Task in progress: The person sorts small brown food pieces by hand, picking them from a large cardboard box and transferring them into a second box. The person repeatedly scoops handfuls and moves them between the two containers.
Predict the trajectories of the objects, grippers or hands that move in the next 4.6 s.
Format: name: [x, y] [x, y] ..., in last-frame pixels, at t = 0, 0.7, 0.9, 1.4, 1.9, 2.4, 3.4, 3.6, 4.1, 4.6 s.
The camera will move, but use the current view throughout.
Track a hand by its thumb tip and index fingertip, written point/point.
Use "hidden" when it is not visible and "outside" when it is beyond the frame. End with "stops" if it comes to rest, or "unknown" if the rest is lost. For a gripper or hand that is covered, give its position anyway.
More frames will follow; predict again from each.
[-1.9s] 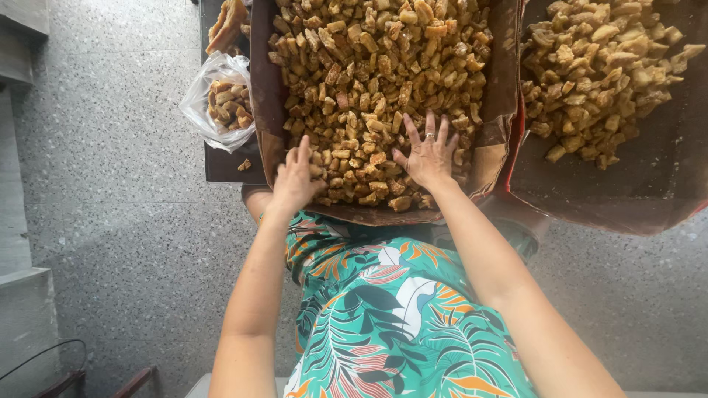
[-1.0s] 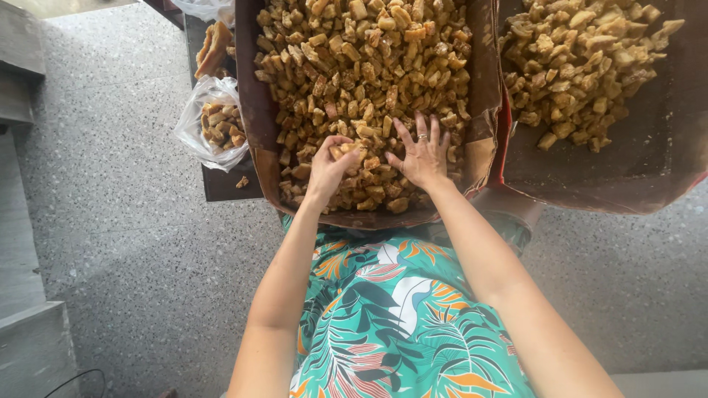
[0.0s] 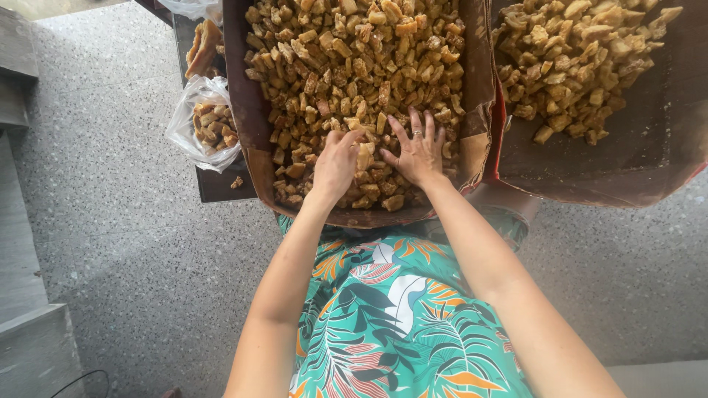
small brown food piece: [361, 139] [227, 122] [201, 125] hidden hidden hidden hidden hidden hidden hidden
handful of brown food pieces: hidden hidden hidden hidden [364, 152] [403, 143] [397, 147] [397, 152] [407, 152] [410, 148]
left hand: [356, 149]/[357, 132] [226, 128]/[226, 129] [195, 128]/[187, 125] [343, 197]/[326, 142] [360, 172]/[352, 133] [363, 144]/[363, 130] [362, 123]/[370, 112] [375, 122]/[386, 111] [394, 149]/[407, 112] [352, 133]/[350, 106]
right hand: [381, 153]/[390, 117] [383, 154]/[392, 118] [381, 154]/[390, 119] [384, 150]/[393, 119] [374, 166]/[370, 130] [425, 121]/[402, 119] [435, 123]/[403, 116] [435, 123]/[393, 121] [424, 126]/[398, 130] [422, 132]/[411, 119]

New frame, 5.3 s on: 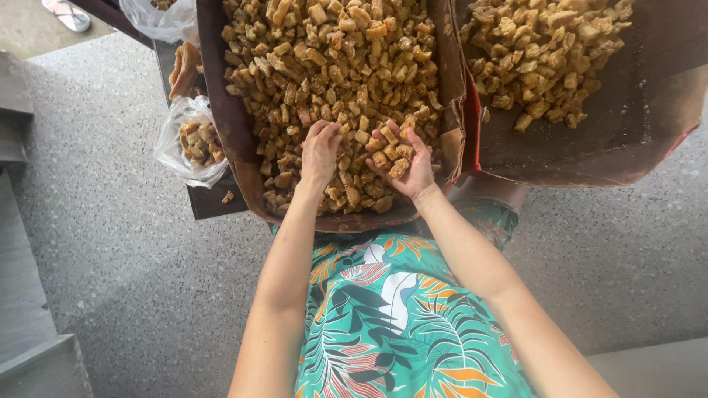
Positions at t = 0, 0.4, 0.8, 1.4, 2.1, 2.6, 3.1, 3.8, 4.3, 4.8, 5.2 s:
handful of brown food pieces: [392, 149] [394, 150] [393, 153] [425, 119] hidden hidden hidden hidden hidden hidden hidden
left hand: [338, 135]/[338, 124] [378, 149]/[388, 128] [374, 159]/[395, 145] [362, 189]/[334, 150] [361, 190]/[343, 155] [352, 187]/[343, 160] [366, 157]/[366, 143] [369, 169]/[369, 127] [338, 164]/[345, 140] [349, 146]/[368, 122] [364, 165]/[359, 126]
right hand: [411, 128]/[390, 121] [411, 128]/[380, 123] [410, 132]/[380, 134] [442, 103]/[422, 101] [448, 91]/[447, 83] [377, 151]/[375, 146] [390, 136]/[374, 133] [407, 135]/[394, 118] [419, 123]/[389, 116] [418, 127]/[393, 120] [413, 128]/[400, 117]

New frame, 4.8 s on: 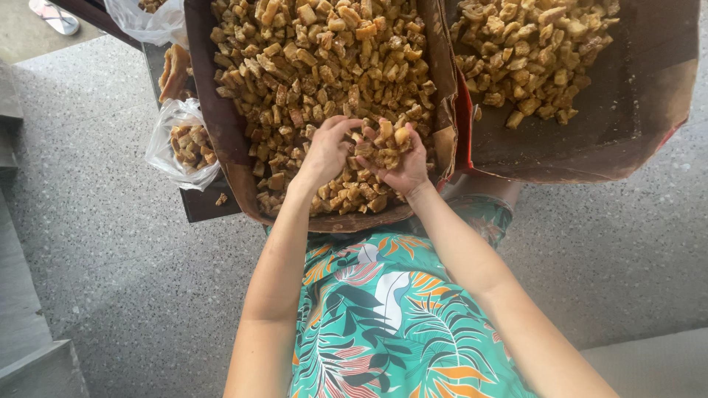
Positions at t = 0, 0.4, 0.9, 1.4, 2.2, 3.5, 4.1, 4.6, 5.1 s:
handful of brown food pieces: [386, 145] [388, 146] [391, 143] [393, 151] [427, 126] hidden hidden hidden hidden
left hand: [341, 147]/[360, 122] [358, 165]/[351, 127] [344, 172]/[350, 147] [373, 162]/[390, 139] [343, 182]/[336, 153] [309, 143]/[328, 149] [323, 150]/[325, 134] [315, 143]/[312, 133] [335, 132]/[334, 119]
right hand: [410, 126]/[385, 120] [405, 128]/[392, 116] [417, 121]/[393, 114] [414, 121]/[385, 117] [459, 100]/[431, 103] [386, 196]/[372, 169] [394, 128]/[376, 120] [400, 121]/[376, 115] [407, 124]/[389, 121]

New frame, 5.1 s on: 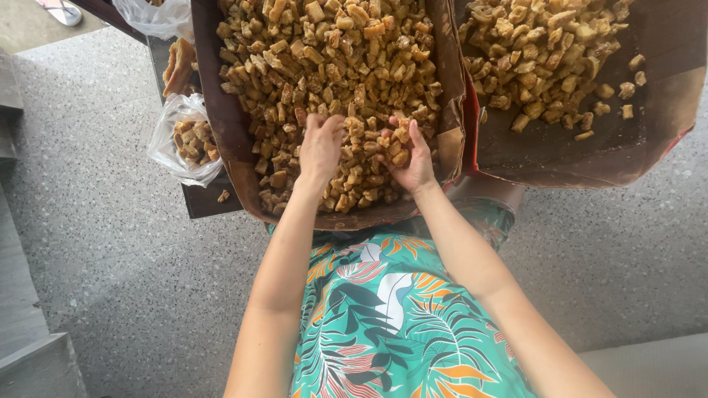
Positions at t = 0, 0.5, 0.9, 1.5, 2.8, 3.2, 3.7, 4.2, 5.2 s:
handful of brown food pieces: [397, 144] [392, 146] [387, 155] [383, 165] [396, 154] [376, 170] stops
left hand: [340, 131]/[340, 118] [344, 135]/[339, 140] [361, 138]/[352, 126] [367, 153]/[356, 149] [353, 156]/[347, 137] [354, 153]/[358, 155] [363, 157]/[361, 144] [362, 160]/[371, 138] [358, 149]/[363, 148]
right hand: [413, 124]/[395, 121] [412, 123]/[386, 119] [399, 127]/[368, 130] [378, 145]/[369, 148] [401, 131]/[396, 119] [372, 154]/[361, 145] [382, 142]/[378, 141] [384, 140]/[371, 139] [386, 142]/[367, 145]

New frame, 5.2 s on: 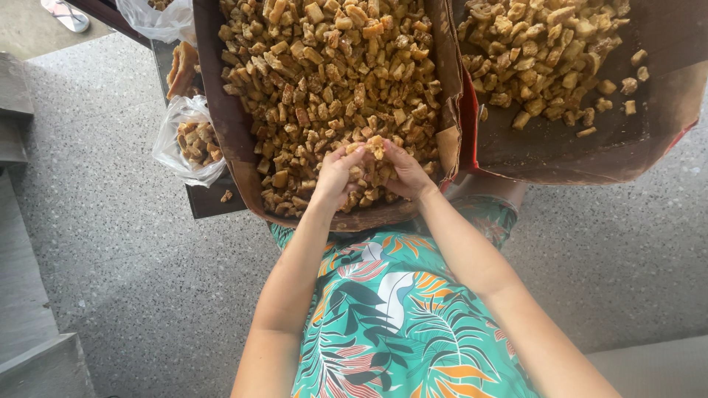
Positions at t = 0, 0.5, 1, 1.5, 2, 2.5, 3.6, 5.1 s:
handful of brown food pieces: [379, 165] [390, 150] [387, 154] [389, 156] [388, 153] [544, 70] hidden hidden
left hand: [359, 149]/[364, 147] [376, 152]/[379, 141] [372, 129]/[374, 118] [370, 116]/[379, 110] [352, 119]/[350, 109] [317, 160]/[320, 137] [337, 148]/[346, 118] [360, 174]/[354, 145]
right hand: [388, 142]/[368, 145] [417, 124]/[388, 120] [409, 124]/[376, 128] [410, 125]/[372, 126] [413, 125]/[380, 124] [605, 39]/[559, 37] [407, 123]/[384, 131] [428, 126]/[406, 121]

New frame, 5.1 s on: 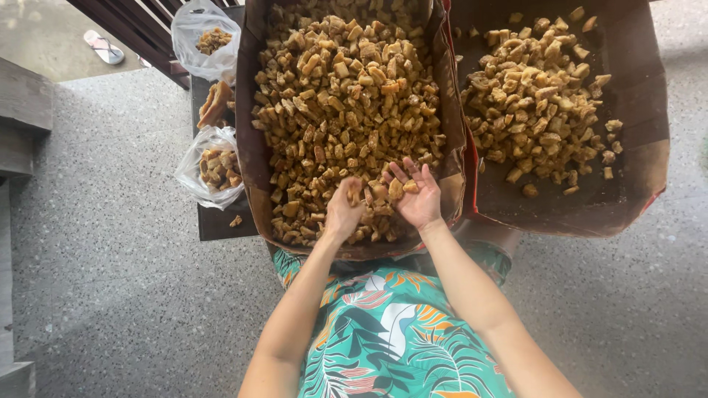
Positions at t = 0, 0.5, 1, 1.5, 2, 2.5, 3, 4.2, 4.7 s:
handful of brown food pieces: [398, 189] [391, 181] [393, 184] [418, 181] [408, 187] [388, 188] [396, 190] [418, 176] [537, 70]
left hand: [364, 204]/[359, 178] [357, 172]/[368, 145] [338, 177]/[354, 142] [384, 219]/[380, 192] [351, 200]/[343, 202] [370, 159]/[380, 157] [388, 168]/[389, 158] [374, 239]/[373, 202] [368, 239]/[370, 210]
right hand: [426, 165]/[407, 160] [413, 160]/[391, 153] [412, 162]/[397, 156] [440, 163]/[422, 155] [432, 163]/[409, 159] [411, 160]/[382, 157] [414, 164]/[388, 160] [438, 153]/[422, 153] [637, 37]/[608, 43]

